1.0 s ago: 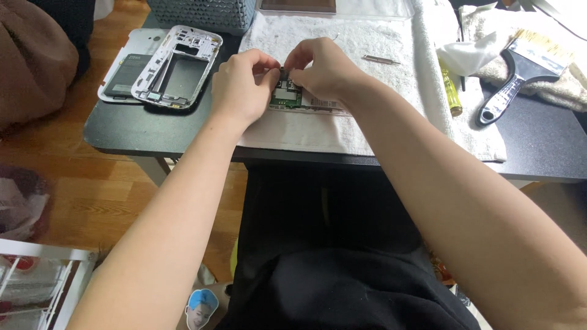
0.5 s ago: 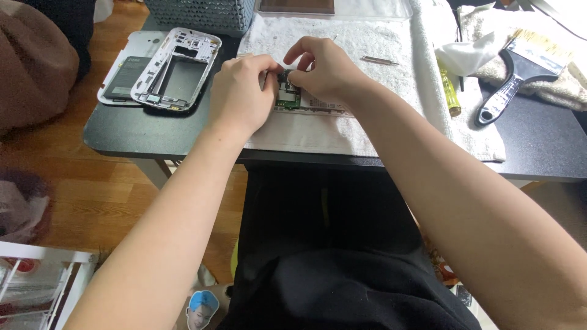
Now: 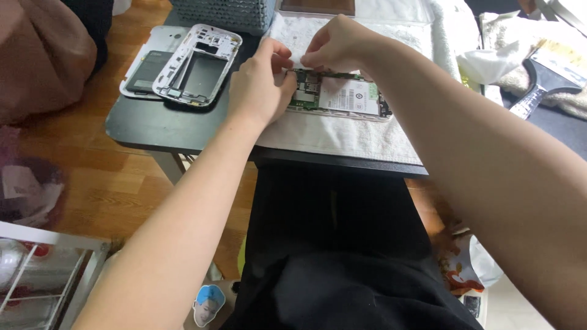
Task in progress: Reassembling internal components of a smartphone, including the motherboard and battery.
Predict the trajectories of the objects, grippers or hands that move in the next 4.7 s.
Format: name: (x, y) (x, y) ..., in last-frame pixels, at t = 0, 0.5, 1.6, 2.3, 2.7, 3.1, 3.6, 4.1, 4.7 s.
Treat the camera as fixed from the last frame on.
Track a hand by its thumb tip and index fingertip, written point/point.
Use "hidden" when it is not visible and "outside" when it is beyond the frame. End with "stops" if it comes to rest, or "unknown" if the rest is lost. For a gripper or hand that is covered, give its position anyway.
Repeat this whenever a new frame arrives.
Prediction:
left hand: (289, 76)/(287, 59) (293, 76)/(291, 75) (293, 75)/(295, 72) (292, 72)/(295, 74) (291, 74)/(296, 74) (294, 74)/(298, 75) (293, 76)/(300, 73) (293, 74)/(299, 75) (294, 74)/(281, 66)
right hand: (303, 64)/(307, 67) (296, 66)/(306, 68) (302, 67)/(307, 67) (304, 65)/(302, 70) (318, 71)/(304, 69) (318, 71)/(303, 71) (316, 72)/(302, 68) (318, 73)/(307, 67) (309, 74)/(311, 70)

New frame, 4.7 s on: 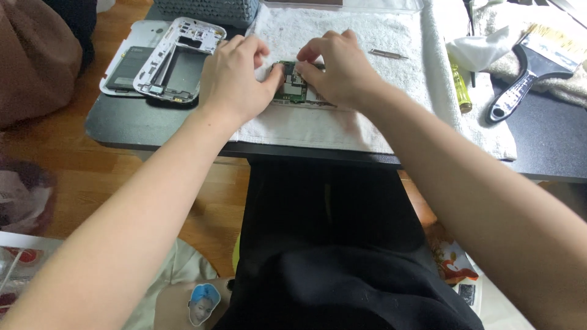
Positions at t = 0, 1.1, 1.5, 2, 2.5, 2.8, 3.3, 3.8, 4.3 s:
opened smartphone with green motherboard and white battery: (318, 88) (321, 91) (330, 81) (291, 86) (285, 87) stops
left hand: (281, 66)/(268, 58) (298, 78)/(266, 70) (298, 60)/(274, 40) (308, 41)/(304, 46) (305, 42)/(304, 42) stops
right hand: (297, 65)/(298, 62) (294, 74)/(299, 78) (306, 57)/(305, 52) (328, 54)/(312, 59) (326, 53)/(313, 66) (323, 53)/(314, 67) (322, 54)/(312, 68) (320, 58)/(321, 73) (323, 59)/(315, 73)

